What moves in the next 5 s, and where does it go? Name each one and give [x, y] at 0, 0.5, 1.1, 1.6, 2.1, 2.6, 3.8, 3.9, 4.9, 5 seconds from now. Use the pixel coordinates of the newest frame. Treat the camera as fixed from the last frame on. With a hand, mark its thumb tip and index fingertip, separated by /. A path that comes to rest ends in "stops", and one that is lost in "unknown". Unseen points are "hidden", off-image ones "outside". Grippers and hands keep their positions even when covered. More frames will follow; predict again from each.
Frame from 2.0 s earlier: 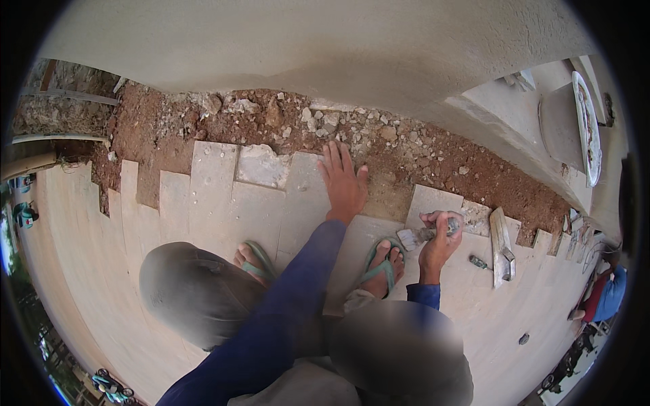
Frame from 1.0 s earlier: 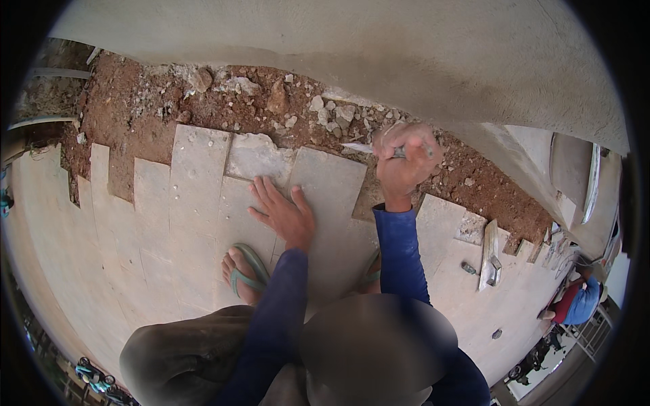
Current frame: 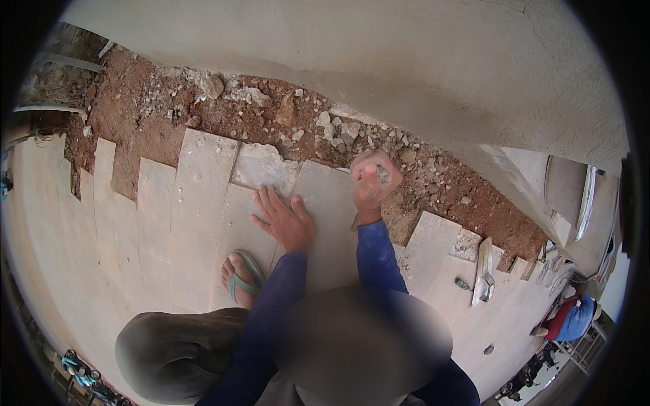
metal putty knife: [355, 173] [350, 169] [338, 166] [343, 161] [342, 153] [344, 147] [338, 164] [343, 161] [355, 205] [354, 221]
right hand: [370, 165]/[363, 168] [372, 155]/[363, 159] [363, 150]/[352, 155] [379, 161]/[362, 157] [395, 147]/[365, 142] [407, 115]/[376, 123] [366, 141]/[350, 145] [378, 138]/[358, 145] [357, 235]/[360, 226] [356, 251]/[361, 236]

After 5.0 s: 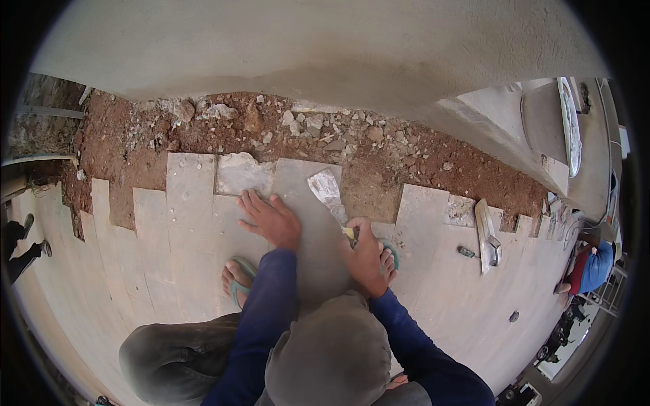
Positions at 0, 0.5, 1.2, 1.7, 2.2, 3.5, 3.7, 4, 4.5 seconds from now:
metal putty knife: [337, 208] [322, 203] [363, 192] [452, 208] [430, 196] [362, 147] [354, 155] [369, 157] [371, 167]
left hand: [274, 197]/[251, 190] [270, 197]/[248, 191] [305, 176]/[281, 158] [365, 160]/[344, 141] [319, 140]/[308, 132] [239, 152]/[251, 161] [235, 158]/[249, 164] [234, 158]/[247, 164] [252, 149]/[262, 153]
right hand: [345, 236]/[347, 222] [325, 216]/[320, 194] [362, 218]/[375, 195] [443, 205]/[458, 201] [459, 173]/[453, 178] [378, 119]/[369, 137] [363, 118]/[356, 133] [392, 131]/[382, 138] [397, 156]/[381, 160]

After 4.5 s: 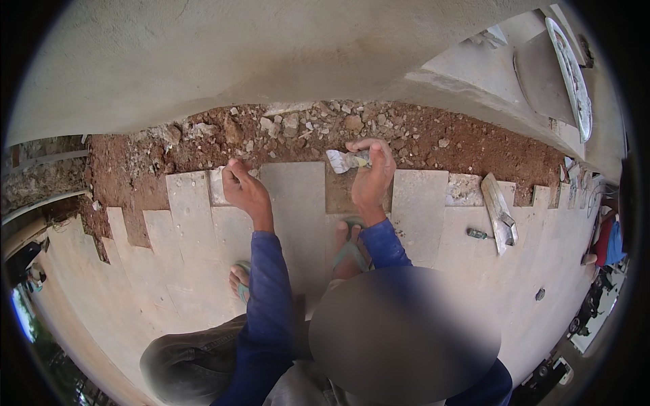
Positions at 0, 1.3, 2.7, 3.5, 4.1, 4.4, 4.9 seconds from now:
metal putty knife: [349, 160] [291, 139] [358, 126] [387, 118] [417, 131] [323, 144] [315, 136]
left hand: [233, 161]/[246, 162] [254, 157]/[253, 151] [247, 159]/[256, 147] [236, 166]/[246, 154] [232, 165]/[242, 150] [240, 158]/[249, 145] [219, 164]/[230, 148]
right hand: [375, 144]/[360, 150] [305, 143]/[305, 143] [373, 138]/[376, 135] [396, 136]/[401, 137] [420, 144]/[420, 143] [338, 155]/[340, 154] [330, 145]/[326, 142]

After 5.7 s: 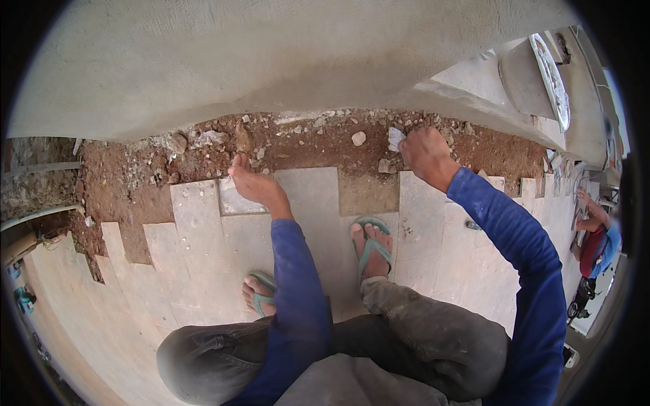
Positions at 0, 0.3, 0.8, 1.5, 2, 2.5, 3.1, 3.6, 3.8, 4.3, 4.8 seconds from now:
metal putty knife: [402, 142] [323, 138] [390, 169] [394, 138] [393, 160] [418, 148] [462, 237] stops
handful of rubble chunks: hidden hidden hidden hidden hidden hidden [424, 138] [424, 138] [424, 138] [406, 131] [396, 131]
left hand: [231, 170]/[240, 155] [283, 148]/[283, 147] [304, 138]/[303, 135] [285, 140]/[289, 132] [289, 138]/[292, 131] [308, 135]/[299, 131] [368, 146]/[344, 133] [387, 138]/[363, 118] [389, 134]/[364, 116] [397, 131]/[373, 115] [393, 130]/[371, 115]
right hand: [404, 153]/[406, 155] [338, 153]/[339, 153] [412, 172]/[412, 176] [393, 142]/[399, 146] [406, 154]/[403, 157] [430, 152]/[425, 151] [453, 244]/[462, 241] [471, 143]/[477, 139] [461, 127]/[466, 125] [432, 131]/[435, 126] [418, 136]/[422, 128]

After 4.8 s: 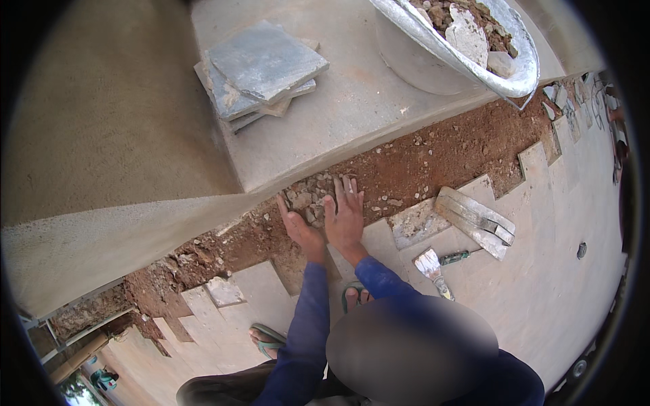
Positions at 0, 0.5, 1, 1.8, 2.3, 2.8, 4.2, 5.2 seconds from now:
rectangular steel trowel: [475, 222] [475, 222] [475, 222] [475, 222] [475, 222] [475, 222] [476, 220] [505, 253]
handful of rubble chunks: [310, 200] [303, 205] [306, 220] outside [460, 12] [460, 12] hidden hidden
left hand: [292, 212]/[280, 196] [286, 216]/[282, 197] [288, 212]/[292, 196] outside [351, 115]/[366, 121] [286, 205]/[325, 187] [404, 257]/[406, 235] [350, 225]/[337, 198]
right hand: [329, 197]/[340, 179] [316, 201]/[322, 181] [313, 200]/[308, 191] outside [437, 12]/outside [295, 259]/[290, 231] [483, 227]/[495, 219] [419, 240]/[430, 221]

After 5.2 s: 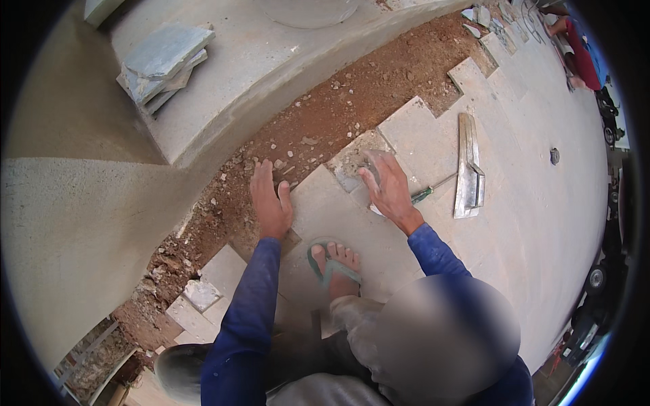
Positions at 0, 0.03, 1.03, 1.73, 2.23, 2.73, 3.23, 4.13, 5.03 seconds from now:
handful of gravel and soil: hidden hidden hidden hidden [250, 201] [228, 206] [246, 211] [224, 211] outside
left hand: [289, 182]/[269, 161] [281, 186]/[261, 168] [220, 213]/[207, 204] [234, 214]/[224, 204] [235, 214]/[224, 205] [228, 217]/[221, 206] [216, 213]/[217, 196] [213, 220]/[219, 202] outside
right hand: [363, 175]/[368, 153] [352, 167]/[357, 144] [234, 199]/[235, 177] [266, 169]/[295, 153] [259, 191]/[285, 170] [235, 211]/[229, 192] [249, 176]/[262, 157] [228, 208]/[222, 199] outside

